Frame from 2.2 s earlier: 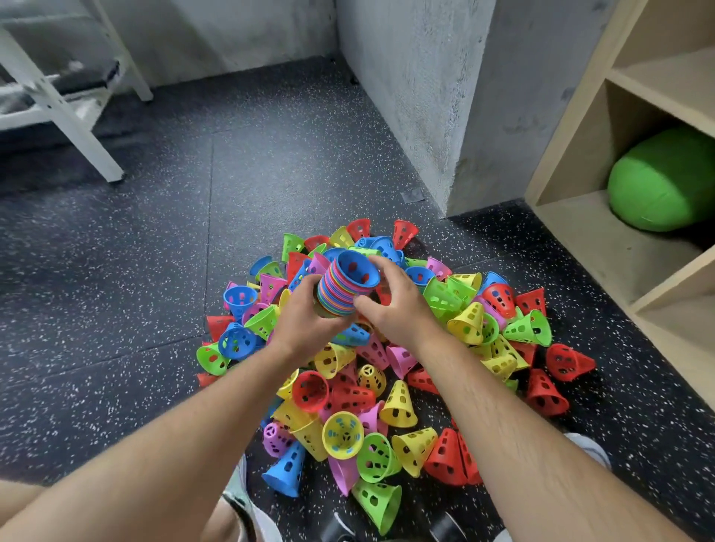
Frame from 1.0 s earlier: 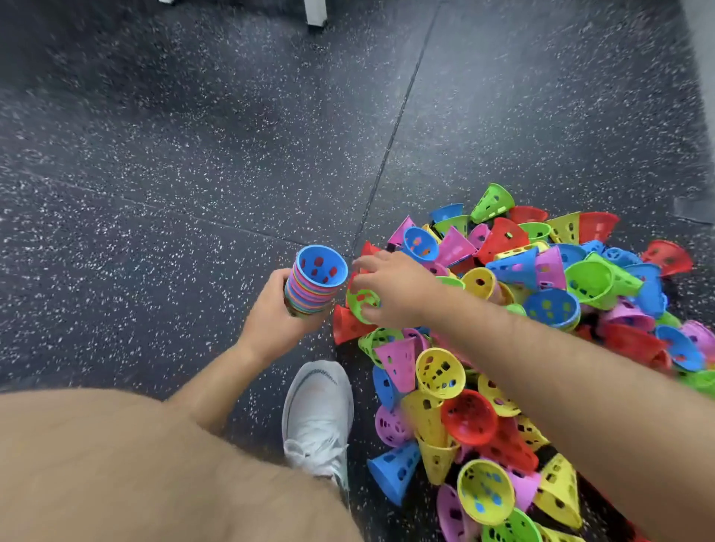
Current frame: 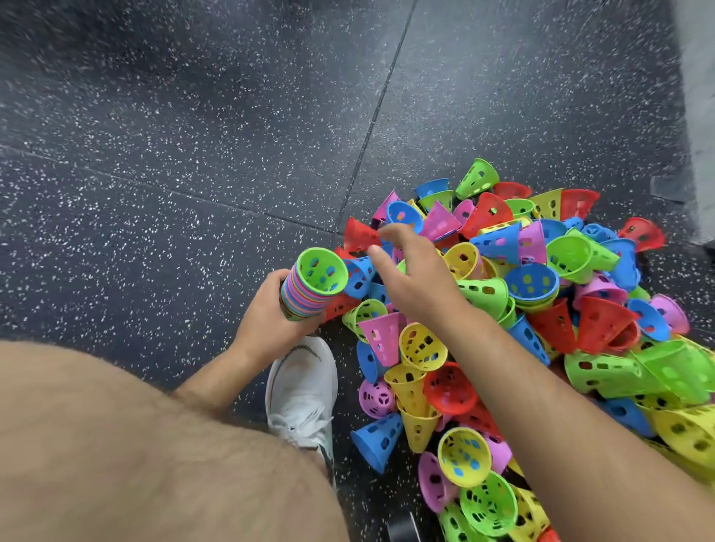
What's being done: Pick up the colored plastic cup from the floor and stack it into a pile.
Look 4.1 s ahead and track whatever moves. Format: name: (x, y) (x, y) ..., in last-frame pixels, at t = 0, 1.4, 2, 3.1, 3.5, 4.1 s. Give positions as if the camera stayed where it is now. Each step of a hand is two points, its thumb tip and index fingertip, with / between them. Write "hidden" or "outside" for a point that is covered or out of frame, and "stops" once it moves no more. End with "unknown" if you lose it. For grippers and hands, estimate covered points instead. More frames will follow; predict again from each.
stack of nested colored cups: (311, 286) (278, 293) (298, 296) (325, 301) (330, 301) (325, 294)
blue perforated cup: (357, 276) (288, 277) (310, 283) hidden hidden hidden
red perforated cup: (338, 306) (323, 302) (354, 232) (339, 288) (336, 277) hidden
pink perforated cup: (382, 336) (382, 336) (382, 336) (384, 310) (362, 274) (341, 276)
left hand: (326, 318)/(302, 282) (292, 322)/(267, 289) (308, 323)/(286, 292) (333, 332)/(316, 297) (344, 330)/(326, 291) (337, 325)/(314, 291)
right hand: (368, 253)/(376, 235) (334, 315)/(319, 305) (351, 257)/(363, 244) (380, 302)/(388, 310) (365, 294)/(368, 276) (349, 337)/(370, 298)

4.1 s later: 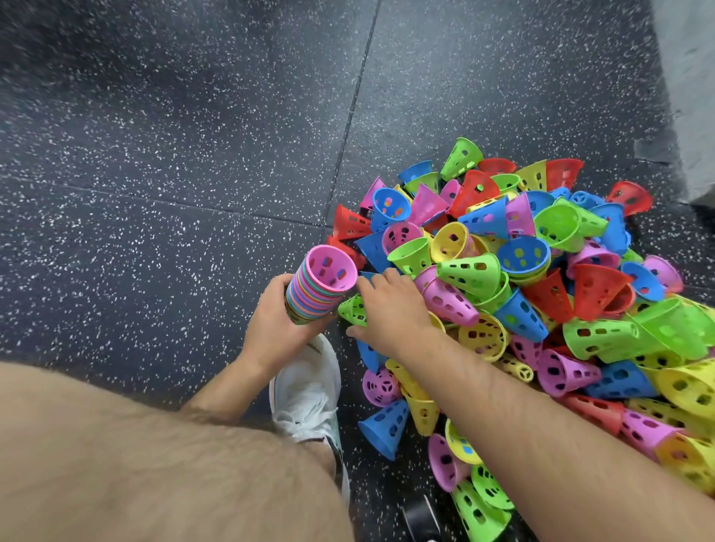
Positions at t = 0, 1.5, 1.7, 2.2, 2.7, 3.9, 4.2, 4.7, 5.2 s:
stack of nested colored cups: (317, 287) (346, 285) (347, 286) (359, 295) (362, 312) (353, 303) (357, 309) (340, 304) (351, 314)
green perforated cup: (353, 311) (362, 268) (365, 270) hidden hidden hidden hidden hidden hidden
green perforated cup: (410, 256) (412, 242) (409, 225) (379, 282) (383, 302) (373, 291) (372, 293) hidden hidden
yellow perforated cup: (417, 337) (417, 337) (417, 337) (417, 337) (409, 335) (448, 299) (414, 300) (361, 293) (373, 306)
blue perforated cup: (384, 428) (384, 428) (384, 428) (384, 428) (384, 428) (384, 428) (384, 428) (384, 428) (372, 436)
left hand: (332, 317)/(306, 286) (355, 316)/(334, 283) (355, 320)/(335, 285) (360, 330)/(346, 289) (362, 347)/(345, 302) (355, 338)/(339, 298) (362, 343)/(347, 296) (342, 341)/(324, 296) (348, 349)/(333, 302)
right hand: (345, 328)/(364, 288) (415, 253)/(417, 248) (420, 248)/(420, 245) (407, 339)/(442, 299) (393, 356)/(414, 300) (426, 307)/(447, 262) (389, 328)/(416, 254) (386, 379)/(374, 350) (397, 460)/(355, 435)

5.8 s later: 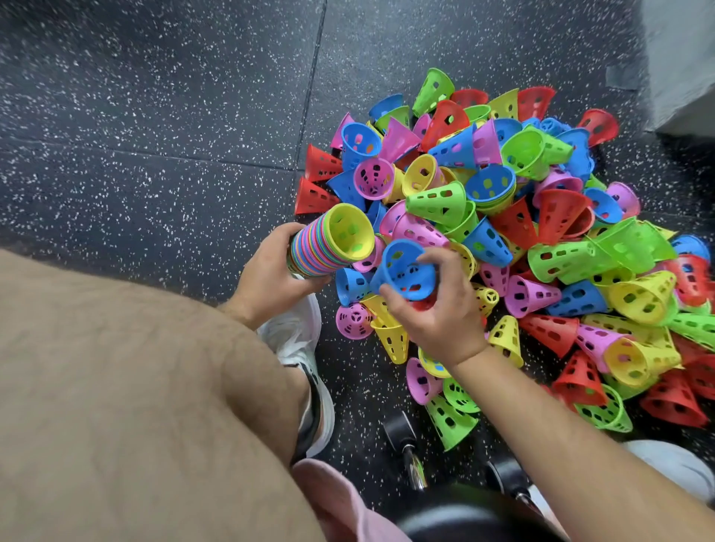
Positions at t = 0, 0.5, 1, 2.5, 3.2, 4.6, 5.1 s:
stack of nested colored cups: (327, 242) (326, 233) (317, 237) (311, 224) (289, 227) (247, 217) (271, 193)
blue perforated cup: (404, 269) (346, 219) (339, 224) hidden hidden hidden hidden
pink perforated cup: (354, 321) (354, 321) (345, 324) (331, 210) (309, 212) hidden hidden
blue perforated cup: (352, 286) (352, 286) (352, 286) (352, 286) (336, 243) (259, 193) hidden
red perforated cup: (313, 198) (313, 198) (313, 198) (313, 198) (313, 198) (299, 162) (286, 172)
left hand: (329, 277)/(310, 234) (330, 270)/(310, 226) (325, 273)/(302, 232) (320, 259)/(294, 222) (297, 261)/(273, 226) (258, 247)/(230, 220) (282, 228)/(255, 201)
right hand: (386, 287)/(416, 261) (362, 241)/(390, 208) (366, 335)/(354, 318) (347, 233)/(370, 188) (352, 258)/(353, 258) (308, 181)/(317, 176) (316, 148)/(311, 126)

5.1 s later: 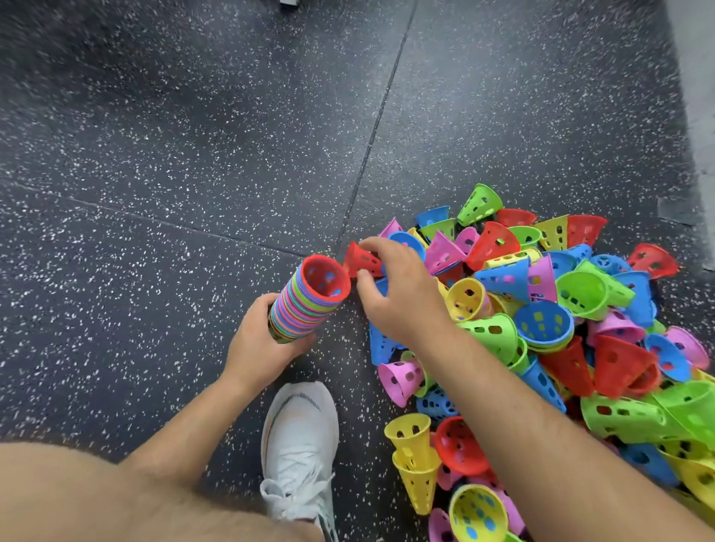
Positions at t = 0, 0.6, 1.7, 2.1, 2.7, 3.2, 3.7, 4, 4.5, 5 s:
stack of nested colored cups: (307, 300) (285, 302) (304, 288) (314, 292) (340, 300) (338, 308) (346, 315) (330, 314) (320, 309) (337, 299)
red perforated cup: (325, 278) (302, 279) hidden hidden hidden hidden hidden hidden hidden hidden
red perforated cup: (361, 259) (341, 261) (323, 267) (332, 271) hidden hidden hidden hidden hidden hidden
blue perforated cup: (408, 244) (408, 244) (374, 251) (389, 233) (363, 279) (362, 288) hidden hidden hidden hidden
pink perforated cup: (413, 293) (413, 293) (413, 293) (413, 293) (413, 293) (436, 254) (369, 298) (354, 294) (342, 288) hidden
blue perforated cup: (386, 298) (386, 298) (386, 298) (386, 298) (386, 298) (386, 298) (386, 298) (384, 297) (382, 264) (360, 274)
left hand: (313, 339)/(289, 305) (290, 339)/(267, 306) (309, 326)/(285, 293) (318, 332)/(295, 298) (342, 341)/(319, 305) (341, 348)/(319, 313) (347, 355)/(324, 315) (330, 353)/(306, 317) (320, 349)/(296, 315) (338, 343)/(311, 309)
right hand: (364, 273)/(361, 249) (355, 273)/(347, 263) (384, 262)/(371, 228) (379, 250)/(384, 211) (395, 284)/(413, 244) (415, 266)/(444, 238) (416, 320)/(426, 294) (393, 304)/(387, 273) (405, 274)/(409, 278) (415, 291)/(401, 265)

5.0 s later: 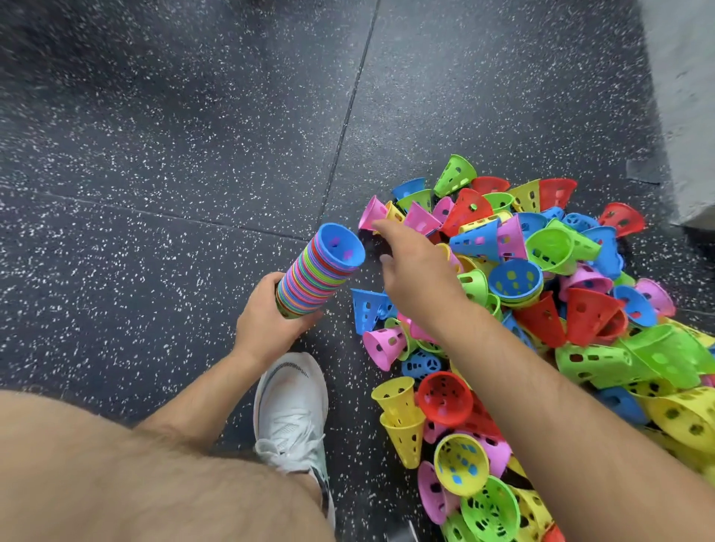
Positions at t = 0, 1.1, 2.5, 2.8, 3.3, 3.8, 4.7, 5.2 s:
stack of nested colored cups: (317, 272) (333, 281) (327, 300) (314, 307) (314, 306) (320, 310) (324, 315) (330, 308)
blue perforated cup: (340, 247) (355, 254) hidden hidden hidden hidden hidden hidden
pink perforated cup: (383, 346) (383, 346) (354, 276) (341, 283) (341, 281) hidden hidden hidden
green perforated cup: (401, 336) (401, 336) (401, 336) (368, 364) (417, 281) (348, 286) (356, 289) (361, 281)
nested pair of yellow cups: (401, 420) (401, 420) (401, 420) (401, 420) (401, 420) (401, 420) (388, 349) (433, 272)
left hand: (321, 313)/(293, 283) (335, 323)/(309, 289) (324, 343)/(303, 304) (313, 349)/(291, 311) (311, 348)/(291, 311) (315, 355)/(295, 315) (316, 360)/(298, 317) (327, 357)/(306, 315)
right hand: (389, 254)/(375, 230) (417, 275)/(408, 263) (385, 307)/(404, 285) (362, 385)/(368, 362) (399, 308)/(437, 283) (395, 348)/(399, 330) (394, 365)/(398, 357) (454, 304)/(457, 288)

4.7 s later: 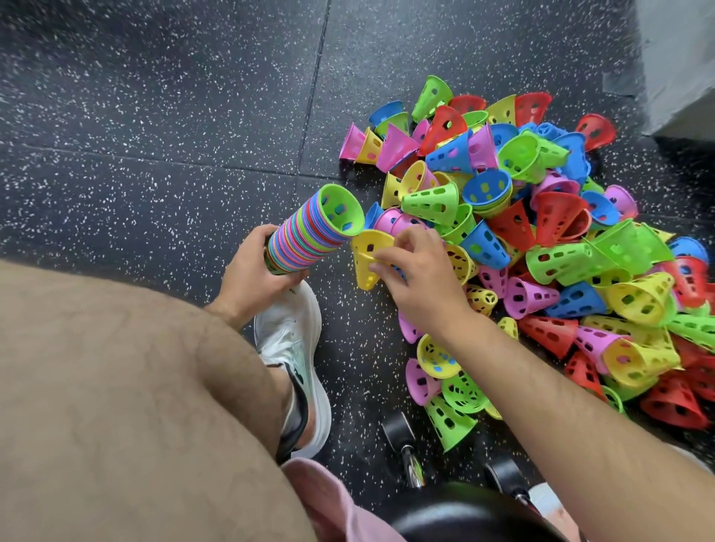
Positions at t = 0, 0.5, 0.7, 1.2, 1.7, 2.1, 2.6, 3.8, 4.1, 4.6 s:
stack of nested colored cups: (311, 232) (315, 222) (320, 227) (346, 215) (350, 215) (344, 214) (315, 223) (322, 208) stops
nested pair of yellow cups: (371, 256) (406, 160) (370, 176) (380, 187) (381, 186) hidden hidden hidden hidden hidden
green perforated cup: (432, 203) (432, 202) (432, 202) (432, 201) (448, 157) (370, 195) (342, 204) hidden hidden hidden
pink perforated cup: (408, 225) (408, 225) (408, 225) (408, 225) (408, 225) (408, 225) (333, 301) (345, 178) (345, 184) hidden
blue perforated cup: (373, 216) (373, 216) (373, 216) (373, 216) (373, 216) (373, 216) (373, 216) (370, 219) (371, 194) (346, 180)
left hand: (306, 273)/(286, 236) (315, 266)/(293, 231) (319, 268)/(297, 231) (340, 256)/(322, 219) (342, 256)/(327, 221) (341, 256)/(320, 219) (312, 262)/(291, 231) (319, 249)/(301, 215) stops
right hand: (376, 265)/(379, 259) (421, 188)/(424, 175) (382, 205)/(387, 181) (446, 199)/(467, 188) (478, 165)/(477, 165) (422, 197)/(424, 190) (338, 310)/(326, 297) (382, 232)/(367, 215) (381, 204)/(383, 205) (370, 157)/(371, 137)

